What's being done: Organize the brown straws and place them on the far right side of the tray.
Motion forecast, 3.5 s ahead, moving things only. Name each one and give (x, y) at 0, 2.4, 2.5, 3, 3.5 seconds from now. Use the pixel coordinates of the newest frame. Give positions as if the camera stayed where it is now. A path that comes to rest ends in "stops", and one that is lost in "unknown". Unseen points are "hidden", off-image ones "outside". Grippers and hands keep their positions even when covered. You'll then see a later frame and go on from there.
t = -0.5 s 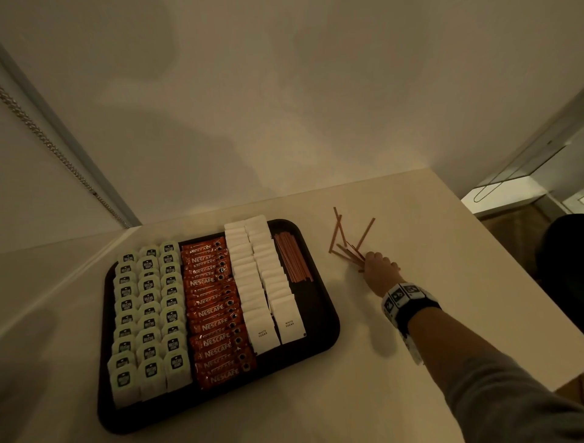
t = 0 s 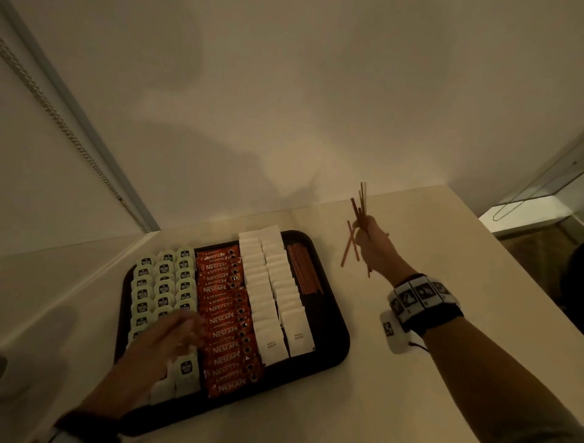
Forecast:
bunch of brown straws: hidden hidden hidden (103, 331) (107, 415)
small bunch of brown straws: (349, 243) hidden hidden (129, 336) hidden

